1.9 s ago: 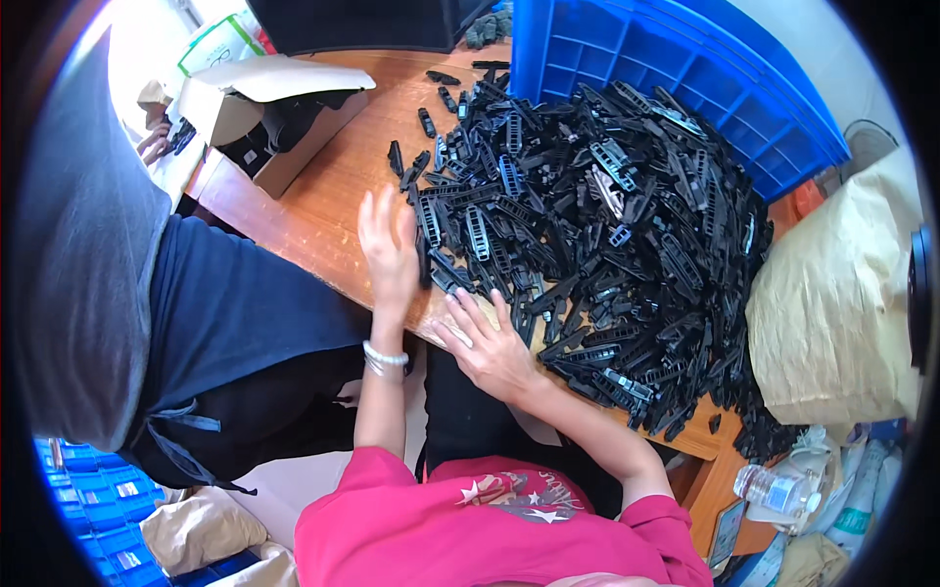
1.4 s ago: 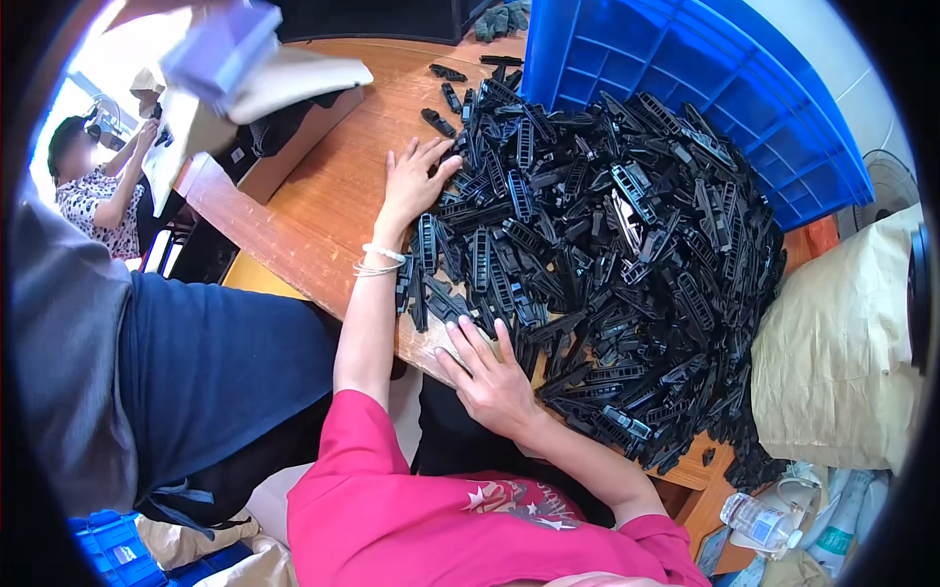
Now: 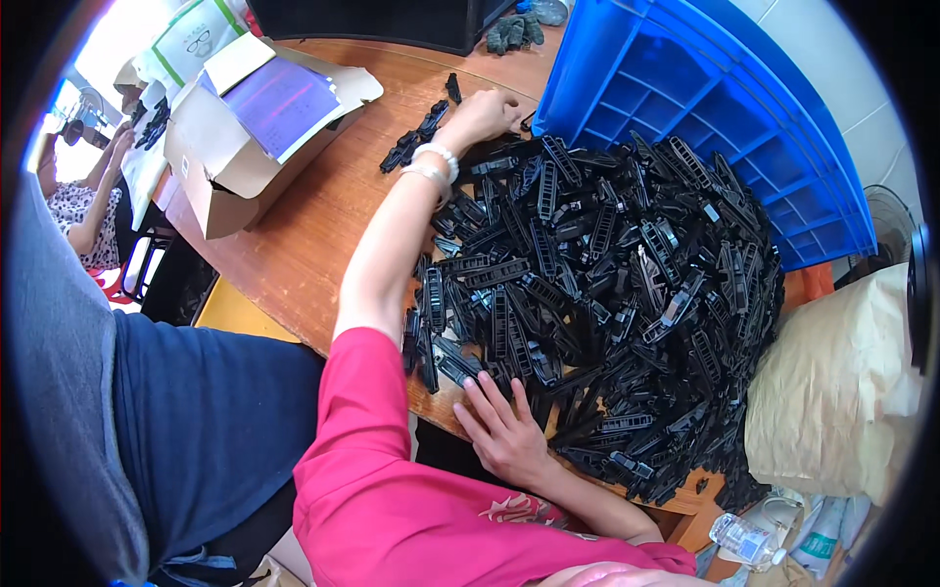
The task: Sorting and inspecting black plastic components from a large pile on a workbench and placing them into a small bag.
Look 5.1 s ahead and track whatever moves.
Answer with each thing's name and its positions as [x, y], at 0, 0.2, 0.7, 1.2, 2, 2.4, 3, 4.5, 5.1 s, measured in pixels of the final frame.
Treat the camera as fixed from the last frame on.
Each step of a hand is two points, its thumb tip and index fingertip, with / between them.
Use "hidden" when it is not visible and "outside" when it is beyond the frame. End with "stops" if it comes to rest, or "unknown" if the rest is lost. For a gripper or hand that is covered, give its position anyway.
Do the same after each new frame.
blue plastic crate: [712, 110] [712, 110] [690, 99] [688, 100] [720, 106] stops
black plastic clip: hidden hidden hidden [492, 94] [366, 269] hidden hidden [541, 463] [500, 482]
left hand: [519, 111]/[511, 109] [538, 124]/[522, 124] [521, 119]/[519, 116] [475, 96]/[470, 99] [323, 264]/[320, 264] [407, 161]/[405, 157] [472, 108]/[469, 106] [522, 474]/[539, 467] [496, 504]/[494, 494]
right hand: [475, 434]/[461, 404] [494, 444]/[476, 416] [644, 7]/outside [646, 5]/outside unknown

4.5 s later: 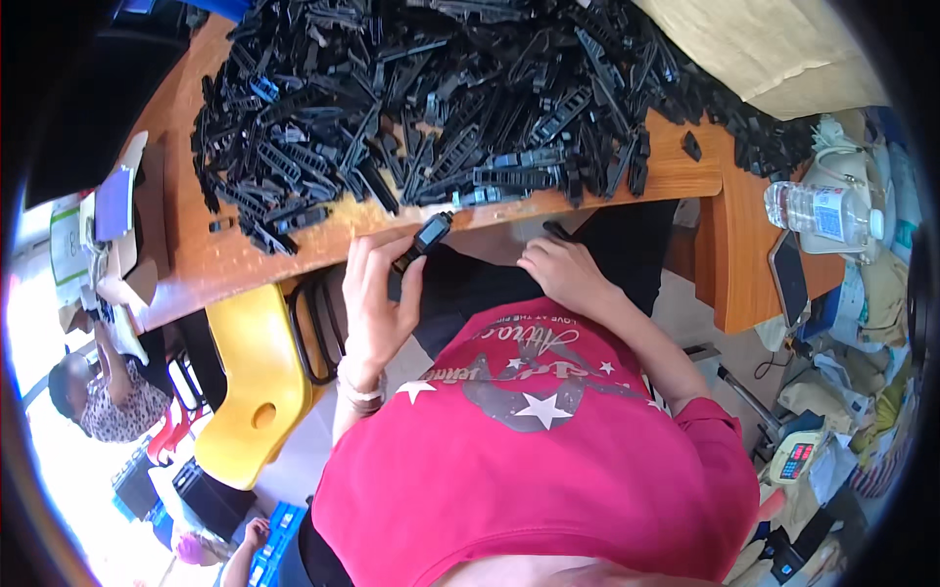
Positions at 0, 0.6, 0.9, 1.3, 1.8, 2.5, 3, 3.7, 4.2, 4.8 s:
large full brown paper sack: [764, 47] [764, 47] [764, 47] [764, 47] [764, 47] [764, 47] [764, 47] [792, 10] [776, 35] [781, 76]
small open brown paper bag: hidden [458, 231] [476, 240] [516, 251] [543, 237] stops
black plastic clip: [429, 236] [409, 284] [447, 267] [505, 218] [497, 200] [495, 210] [391, 161] hidden hidden hidden
left hand: [416, 261]/[410, 242] [424, 311]/[408, 301] [453, 297]/[438, 288] [501, 243]/[489, 230] [512, 194]/[494, 194] [510, 199]/[494, 217] [415, 132]/[391, 125] unknown
right hand: [521, 268]/[535, 266] [509, 209]/[505, 200] [524, 262]/[526, 235] [521, 251]/[523, 242] [524, 197]/[553, 110] [633, 152]/[662, 111] [742, 122]/[775, 125] [713, 102]/[763, 114] [719, 101]/[767, 117] [739, 100]/[767, 106]

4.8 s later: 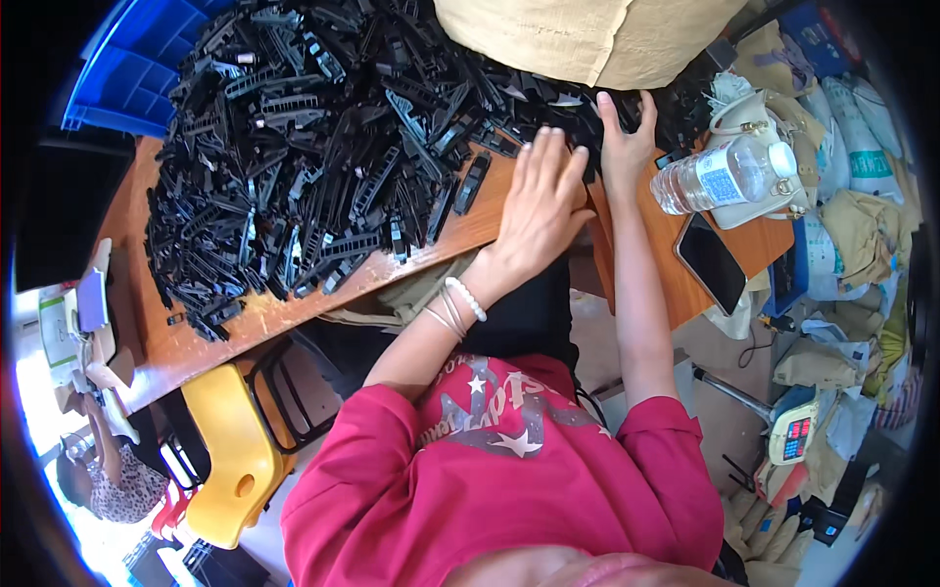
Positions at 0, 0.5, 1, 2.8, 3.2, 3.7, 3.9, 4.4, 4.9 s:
small open brown paper bag: [399, 301] [399, 301] [399, 301] [405, 303] [437, 341] [414, 312] [411, 314] [406, 335] [426, 303]
left hand: [591, 213]/[592, 146] [565, 179]/[552, 123] [558, 193]/[549, 144] [440, 320]/[433, 310] [433, 322]/[435, 303] [446, 340]/[440, 339] [435, 346]/[433, 346] [427, 376]/[431, 354] [433, 330]/[406, 331]
right hand: [597, 97]/[638, 91] [579, 113]/[590, 100] [633, 111]/[630, 90] [489, 270]/[492, 271] [450, 289]/[460, 266] [484, 305]/[485, 306] [488, 293]/[481, 275] [502, 333]/[489, 329] [537, 279]/[527, 274]

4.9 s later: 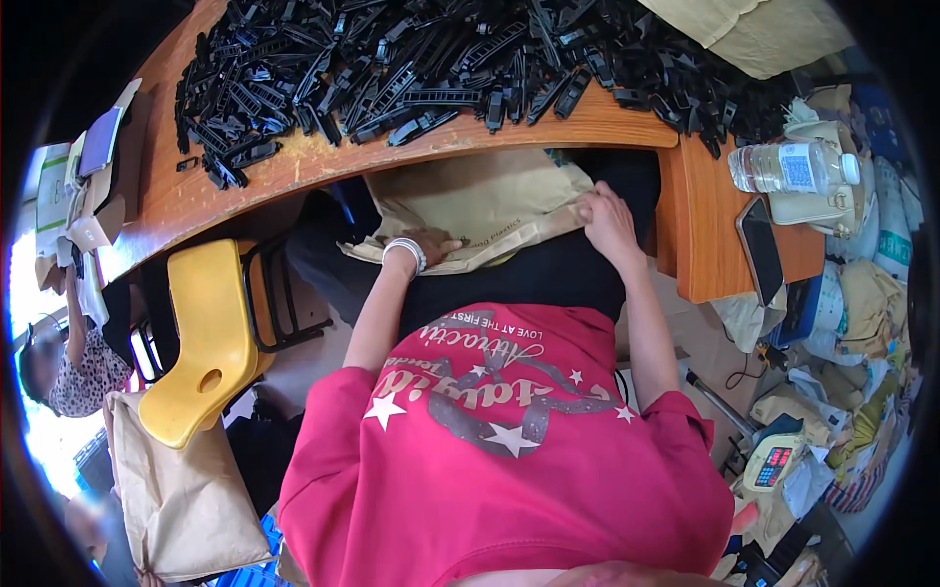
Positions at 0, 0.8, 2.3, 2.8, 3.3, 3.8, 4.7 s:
small open brown paper bag: [470, 208] [488, 217] stops
oblong black plastic clip body: [571, 94] [571, 94] [603, 112] [602, 131] [598, 132] [591, 135] hidden
small black plastic cap: [633, 100] [627, 100] [631, 107] [634, 113] [630, 119] [615, 151] hidden
oblong black plastic clip body: hidden hidden hidden hidden hidden [554, 89] [567, 103]
left hand: [465, 243]/[430, 241] [559, 144]/[554, 132] [598, 141]/[614, 116] [575, 139]/[595, 114] [569, 138]/[583, 106] [564, 144]/[575, 110] [549, 127]/[557, 108]
right hand: [589, 217]/[580, 209] [637, 111]/[645, 96] [619, 96]/[640, 90] [625, 112]/[645, 102] [632, 123]/[644, 106] [616, 149]/[623, 127] [627, 117]/[636, 107]

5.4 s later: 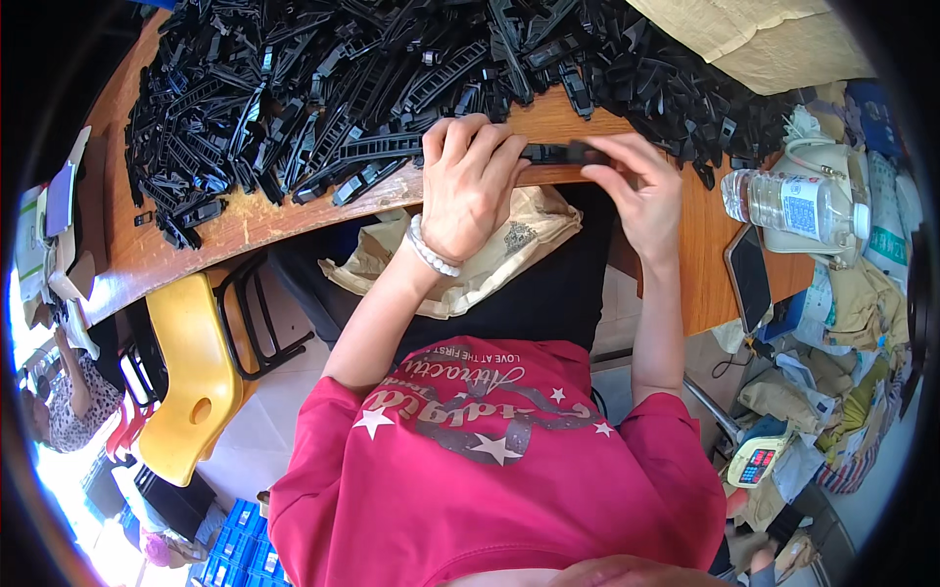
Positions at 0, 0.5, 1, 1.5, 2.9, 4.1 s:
small black plastic cap: [583, 153] [573, 171] hidden hidden hidden hidden
oblong black plastic clip body: hidden hidden [477, 139] [480, 118] [529, 173] [534, 172]
small black plastic cap: hidden hidden hidden [607, 110] [554, 175] [560, 178]
left hand: [518, 163]/[524, 137] [532, 189]/[522, 145] [483, 164]/[470, 141] [484, 149]/[479, 133] [513, 186]/[514, 156] [511, 184]/[512, 154]
right hand: [589, 165]/[592, 139] [559, 181]/[559, 155] [635, 133]/[648, 116] [597, 122]/[606, 98] [557, 192]/[557, 162] [556, 187]/[561, 162]

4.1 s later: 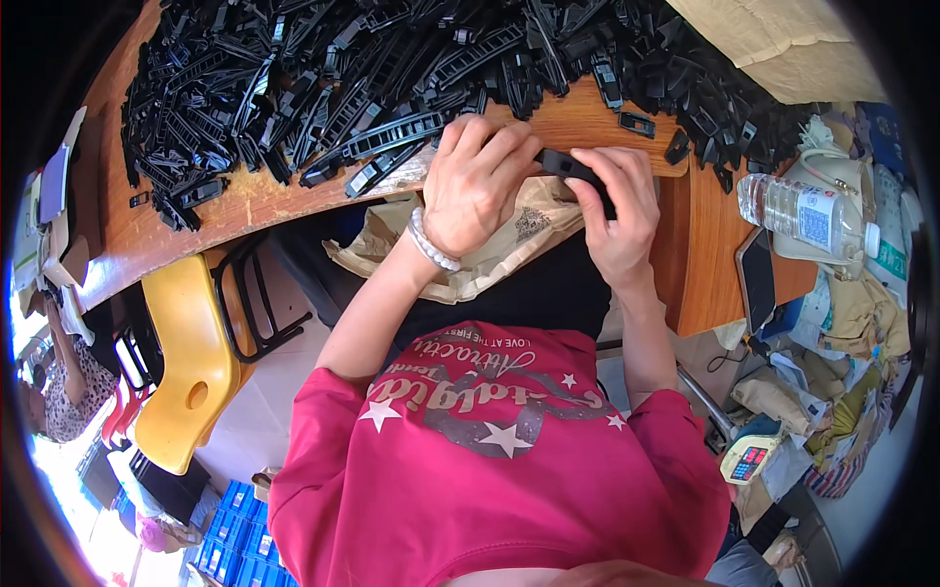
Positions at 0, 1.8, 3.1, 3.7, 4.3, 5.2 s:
oblong black plastic clip body: hidden [569, 138] [544, 178] hidden hidden hidden
small black plastic cap: [636, 125] [613, 137] [575, 180] hidden hidden hidden
oblong black plastic clip body: hidden hidden hidden [476, 130] [523, 153] [489, 225]
small black plastic cap: hidden hidden [674, 147] [649, 142] [564, 144] hidden
left hand: [530, 172]/[534, 142] [546, 155]/[558, 148] [532, 184]/[520, 140] [490, 156]/[471, 140] [483, 165]/[492, 140] [500, 133]/[496, 94]
right hand: [576, 179]/[584, 154] [612, 149]/[629, 129] [587, 180]/[586, 162] [653, 150]/[652, 135] [563, 159]/[559, 120] [550, 187]/[543, 169]

